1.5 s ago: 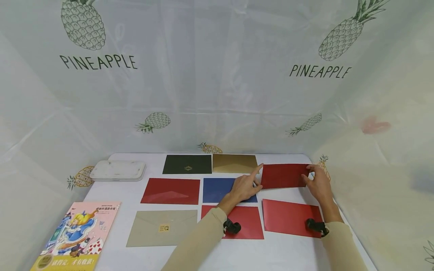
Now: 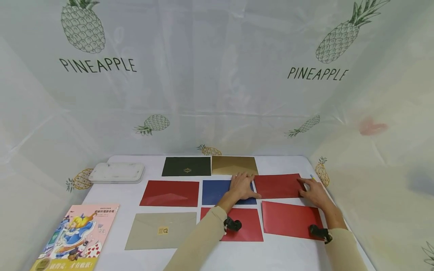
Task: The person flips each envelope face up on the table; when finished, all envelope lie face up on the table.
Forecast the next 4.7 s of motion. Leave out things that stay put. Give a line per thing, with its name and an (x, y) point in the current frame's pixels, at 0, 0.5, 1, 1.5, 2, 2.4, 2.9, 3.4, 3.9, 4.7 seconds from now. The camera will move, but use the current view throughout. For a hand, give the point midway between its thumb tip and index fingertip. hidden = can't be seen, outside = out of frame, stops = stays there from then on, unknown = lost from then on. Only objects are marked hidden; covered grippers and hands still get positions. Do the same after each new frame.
bright red envelope: (292, 220) (292, 220) (292, 220) (292, 220) (293, 221) (292, 221) (294, 220) (294, 217) (294, 215) (294, 205)
left hand: (261, 187) (261, 190) (263, 189) (265, 206) (266, 207) (267, 206) (268, 207) (266, 206) (266, 205) (270, 205)
right hand: (303, 186) (304, 190) (307, 191) (312, 222) (310, 225) (309, 224) (311, 225) (319, 225) (321, 228) (330, 208)

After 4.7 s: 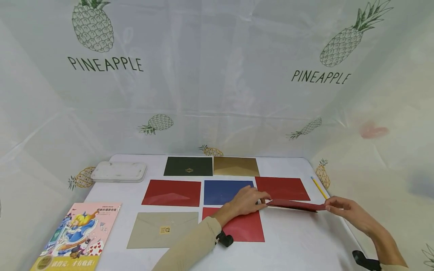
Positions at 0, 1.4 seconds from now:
bright red envelope: (296, 205) (293, 216)
left hand: (272, 205) (271, 216)
right hand: (331, 209) (310, 209)

